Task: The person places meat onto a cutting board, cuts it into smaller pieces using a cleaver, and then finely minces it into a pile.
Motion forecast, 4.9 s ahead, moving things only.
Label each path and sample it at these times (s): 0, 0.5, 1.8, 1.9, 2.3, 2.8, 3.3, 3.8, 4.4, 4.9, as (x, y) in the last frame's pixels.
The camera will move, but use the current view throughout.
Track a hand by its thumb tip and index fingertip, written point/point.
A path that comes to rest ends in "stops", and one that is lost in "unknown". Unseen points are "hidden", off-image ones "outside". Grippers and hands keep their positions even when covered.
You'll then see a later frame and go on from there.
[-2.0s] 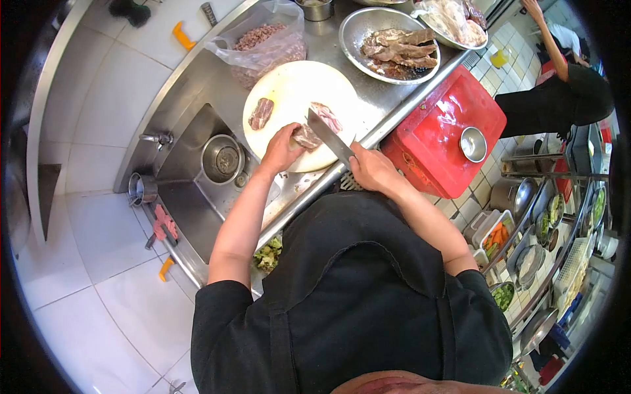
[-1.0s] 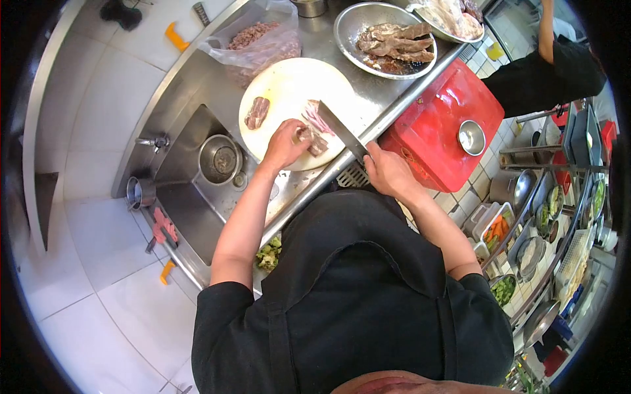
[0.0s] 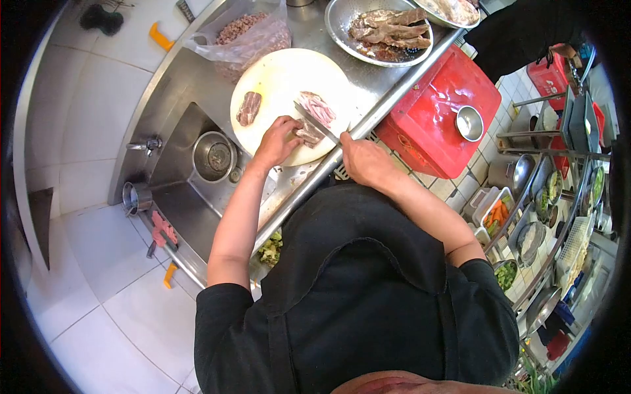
steel cleaver: (318, 124) (315, 125) (305, 126) (305, 125) (310, 131) (304, 125) (307, 130) (310, 125) (309, 136) (302, 139)
left hand: (298, 138)/(299, 124) (301, 128)/(300, 121) (300, 130)/(296, 124) (299, 130)/(296, 124) (296, 131)/(294, 125) (296, 132)/(293, 125) (297, 133)/(293, 128) (300, 140)/(299, 134) stops
right hand: (351, 149)/(351, 143) (350, 152)/(349, 144) (340, 151)/(338, 145) (339, 147)/(337, 140) (346, 157)/(343, 147) (338, 146)/(336, 137) (339, 155)/(337, 148) (345, 154)/(340, 137) (348, 160)/(345, 149) (341, 160)/(338, 153)

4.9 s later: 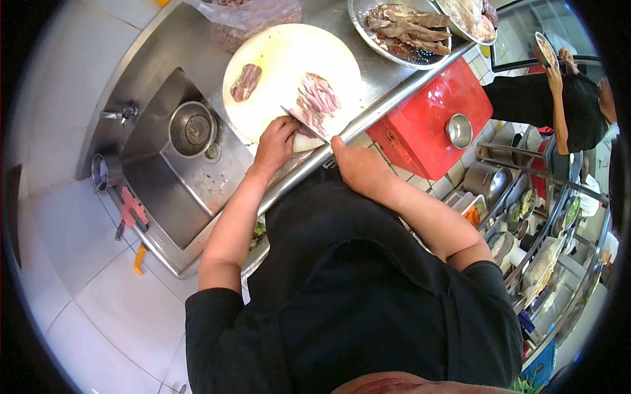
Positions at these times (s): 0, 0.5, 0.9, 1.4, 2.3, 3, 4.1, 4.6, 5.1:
steel cleaver: (307, 126) (312, 130) (311, 132) (313, 135) (327, 120) (397, 147) (350, 110) (343, 111) (344, 105)
piece of streaky pink meat: (306, 130) (305, 131) (302, 130) (301, 130) (306, 123) (312, 114) (308, 113) (301, 114) (307, 112)
left hand: (294, 130)/(298, 122) (294, 130)/(296, 124) (294, 131)/(295, 124) (294, 131)/(293, 126) (300, 135)/(297, 119) (309, 127)/(328, 100) (313, 125)/(291, 94) (296, 122)/(287, 101) (297, 97)/(280, 85)
right hand: (346, 155)/(344, 147) (353, 159)/(349, 146) (351, 157)/(348, 146) (354, 160)/(350, 149) (355, 148)/(361, 138) (403, 177)/(409, 173) (374, 144)/(372, 135) (366, 146)/(369, 136) (367, 136)/(368, 125)

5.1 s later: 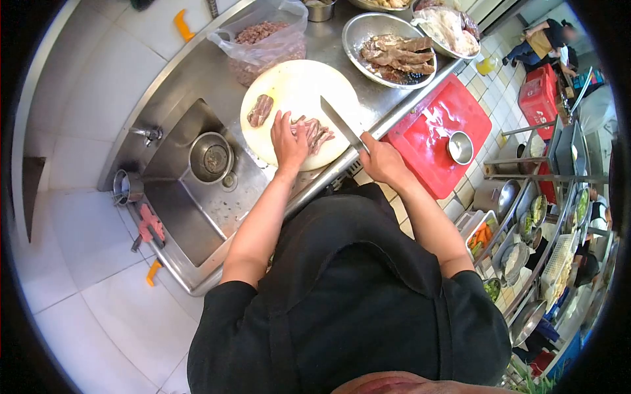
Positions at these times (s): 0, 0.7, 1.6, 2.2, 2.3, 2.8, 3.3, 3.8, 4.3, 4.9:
steel cleaver: (342, 124) (349, 132) (328, 124) (319, 118) (314, 109) (319, 115) (328, 137) (317, 117) (317, 130) (348, 118)
left hand: (303, 121)/(289, 112) (319, 142)/(311, 117) (313, 127)/(310, 124) (314, 128)/(311, 126) (314, 129)/(311, 126) (315, 130)/(312, 125) (314, 131)/(313, 124) (312, 130)/(311, 123) (312, 131)/(310, 126) (329, 166)/(338, 160)
right hand: (364, 149)/(365, 140) (364, 163)/(364, 151) (353, 154)/(358, 149) (344, 147)/(346, 141) (341, 136)/(345, 131) (342, 147)/(346, 142) (351, 172)/(354, 165) (342, 148)/(342, 143) (342, 163)/(342, 157) (367, 149)/(372, 144)

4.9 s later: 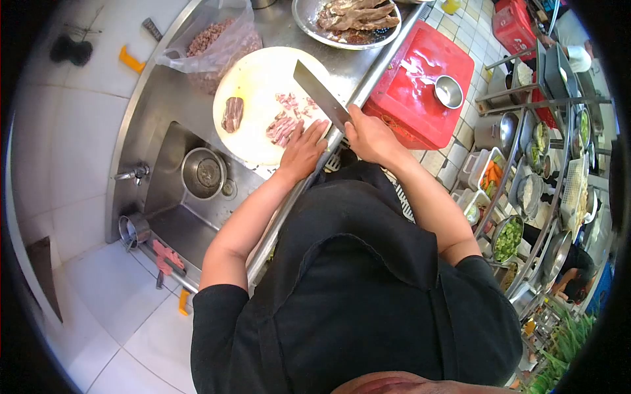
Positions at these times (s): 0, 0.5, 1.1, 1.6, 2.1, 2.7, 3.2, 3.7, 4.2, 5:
steel cleaver: (321, 96) (355, 97) (321, 119) (298, 120) (279, 107) (297, 113) (283, 112) (291, 113) (291, 112) (282, 115)
left hand: (318, 149)/(325, 139) (322, 148)/(320, 146) (284, 123)/(278, 114) (287, 119)/(284, 115) (287, 119)/(284, 116) (284, 119)/(281, 114) (286, 120)/(282, 117) (282, 122)/(279, 117) (282, 124)/(280, 118) (288, 130)/(281, 121)
right hand: (350, 122)/(354, 115) (376, 129)/(382, 123) (352, 143)/(355, 136) (331, 146)/(331, 139) (315, 135)/(313, 129) (332, 137)/(330, 129) (318, 138)/(317, 133) (327, 137)/(326, 129) (324, 135)/(323, 128) (316, 137)/(315, 131)

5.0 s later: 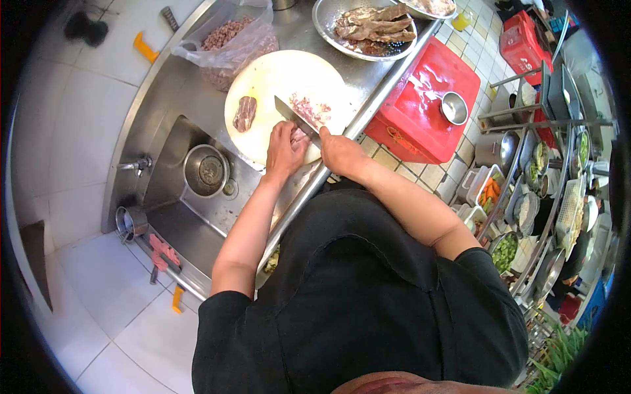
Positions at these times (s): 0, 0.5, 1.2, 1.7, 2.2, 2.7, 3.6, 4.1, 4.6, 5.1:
steel cleaver: (297, 119) (312, 123) (297, 125) (313, 137) (306, 137) (291, 125) (305, 140) (291, 131) (312, 139) (300, 142)
left hand: (301, 134)/(294, 124) (304, 139)/(296, 126) (296, 131)/(292, 123) (304, 141)/(296, 129) (290, 131)/(287, 126) (295, 138)/(290, 130) (288, 135)/(285, 129) (291, 138)/(286, 129) (296, 145)/(289, 133) (286, 138)/(282, 133)
right hand: (328, 143)/(328, 138) (341, 149)/(343, 143) (330, 148)/(329, 143) (344, 158)/(343, 151) (342, 162)/(340, 155) (324, 149)/(322, 143) (342, 165)/(340, 159) (324, 153)/(323, 147) (340, 162)/(342, 155) (339, 168)/(336, 159)

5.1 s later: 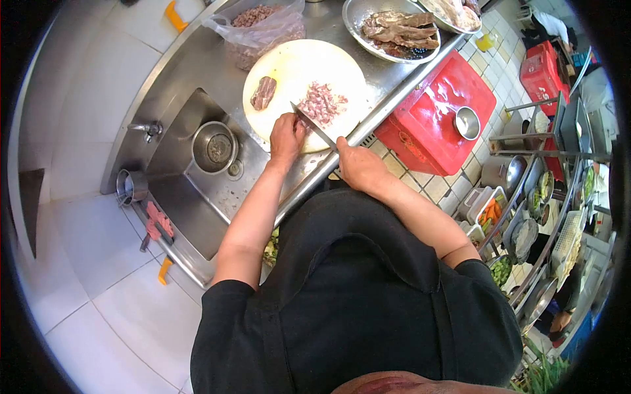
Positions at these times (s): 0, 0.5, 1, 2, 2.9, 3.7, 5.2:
right hand: (349, 157)/(346, 148) (339, 144)/(337, 139) (353, 153)/(352, 147) (342, 150)/(341, 145) (342, 146)/(343, 141) (340, 154)/(341, 150) (332, 147)/(333, 139)

